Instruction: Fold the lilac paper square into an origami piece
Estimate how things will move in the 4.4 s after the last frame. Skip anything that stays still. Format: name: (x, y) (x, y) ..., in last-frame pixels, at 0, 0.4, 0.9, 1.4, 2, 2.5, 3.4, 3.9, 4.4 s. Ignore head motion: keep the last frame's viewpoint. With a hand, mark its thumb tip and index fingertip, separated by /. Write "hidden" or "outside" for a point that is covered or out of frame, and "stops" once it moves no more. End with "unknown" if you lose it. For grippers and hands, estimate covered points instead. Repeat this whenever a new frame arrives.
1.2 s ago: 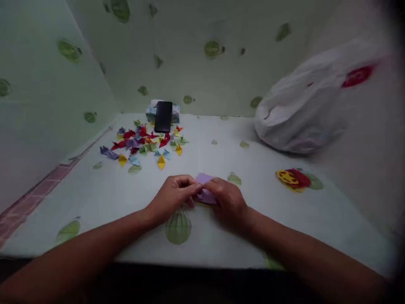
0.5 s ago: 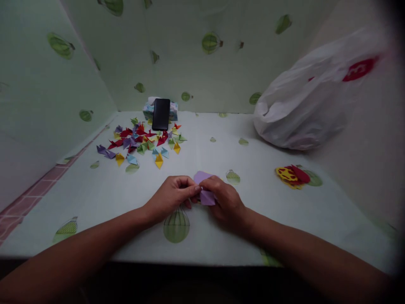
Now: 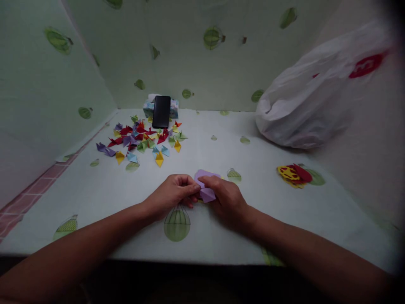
folded lilac origami paper: (206, 193) (205, 194) (205, 191) (206, 190) (202, 182) (202, 179) (203, 179) (203, 182) (206, 183)
left hand: (203, 187)/(197, 192) (202, 185)/(196, 191) (203, 182)/(200, 189) (204, 184)/(196, 192) (197, 177)/(194, 185) (199, 178)/(196, 183) (201, 186)/(199, 182) (200, 188)/(201, 184) (200, 190)/(201, 192)
right hand: (206, 189)/(198, 183) (206, 189)/(196, 180) (213, 187)/(200, 175) (209, 187)/(201, 175) (210, 179)/(210, 185) (206, 179)/(206, 182) (205, 183)/(201, 183) (206, 182)/(201, 184) (202, 189)/(199, 183)

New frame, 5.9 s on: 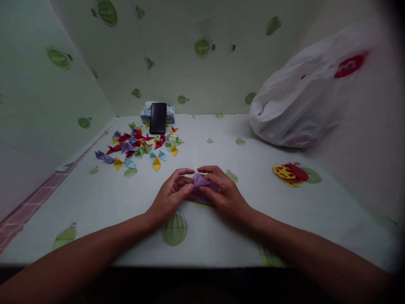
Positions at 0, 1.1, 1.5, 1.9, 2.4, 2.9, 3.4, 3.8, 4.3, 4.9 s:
folded lilac origami paper: (200, 182) (198, 187) (199, 188) (196, 183) (195, 182) (196, 184) (195, 184) (197, 185) (197, 185) (199, 190)
left hand: (194, 184)/(195, 173) (199, 192)/(198, 196) (202, 200)/(200, 196) (199, 191)/(196, 189) (194, 189)/(192, 178) (194, 189)/(192, 176) (193, 189)/(191, 176) (194, 190)/(192, 176) (193, 190)/(193, 177) (194, 189)/(195, 189)
right hand: (202, 187)/(198, 185) (201, 185)/(203, 194) (201, 184)/(208, 194) (202, 187)/(203, 191) (204, 186)/(202, 189) (205, 184)/(206, 188) (205, 184)/(204, 186) (206, 185)/(205, 188) (207, 184)/(205, 189) (206, 185)/(204, 192)

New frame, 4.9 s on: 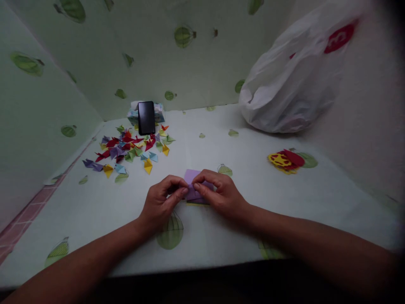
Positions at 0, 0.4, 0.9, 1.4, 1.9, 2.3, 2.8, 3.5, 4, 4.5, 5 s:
right hand: (196, 184)/(195, 192) (195, 187)/(193, 193) (194, 186)/(195, 195) (193, 188)/(195, 195) (187, 193)/(192, 194) (189, 185)/(191, 181) (189, 188)/(197, 190) (189, 190)/(196, 196) (190, 185)/(196, 191) (192, 187)/(195, 189) (191, 187)/(194, 187)

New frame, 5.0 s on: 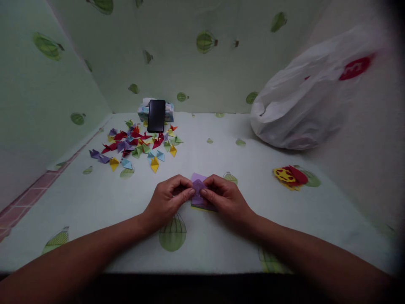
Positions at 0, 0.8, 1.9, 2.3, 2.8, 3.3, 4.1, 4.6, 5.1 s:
left hand: (194, 191)/(194, 191) (195, 192)/(196, 196) (195, 193)/(189, 180) (195, 194)/(189, 183) (194, 191)/(189, 185) (195, 192)/(194, 192) (193, 190)/(194, 195) (193, 192)/(195, 196) (195, 194)/(197, 192)
right hand: (200, 192)/(203, 192) (203, 191)/(205, 192) (205, 191)/(205, 193) (204, 191)/(204, 194) (205, 190)/(204, 193) (203, 193)/(201, 198) (204, 194)/(204, 199) (206, 195)/(205, 202) (206, 198)/(204, 203)

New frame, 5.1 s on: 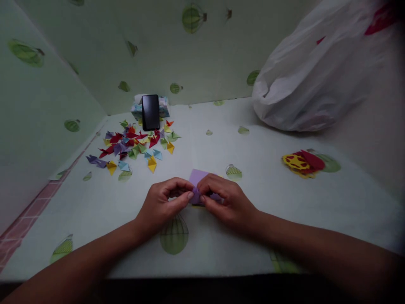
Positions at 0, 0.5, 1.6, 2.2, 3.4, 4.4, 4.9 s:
left hand: (192, 194)/(194, 191) (193, 195)/(195, 196) (192, 192)/(195, 196) (192, 194)/(195, 197) (190, 194)/(191, 201) (195, 196)/(195, 201) (193, 196)/(192, 201)

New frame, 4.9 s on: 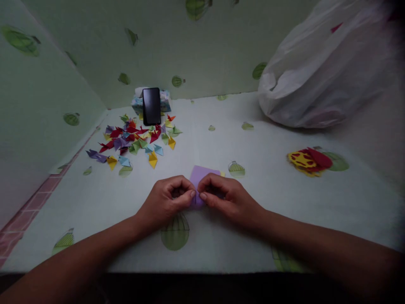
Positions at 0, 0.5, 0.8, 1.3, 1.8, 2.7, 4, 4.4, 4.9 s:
folded lilac origami paper: (197, 199) (196, 200) (196, 200) (197, 199) (196, 200) (193, 188) (198, 194) stops
left hand: (195, 192)/(193, 198) (193, 192)/(193, 198) (196, 193)/(197, 200) (196, 195)/(196, 200) (198, 193)/(194, 199) (190, 183)/(185, 191) (200, 192)/(198, 196) (197, 191)/(195, 196) (196, 192)/(194, 194)

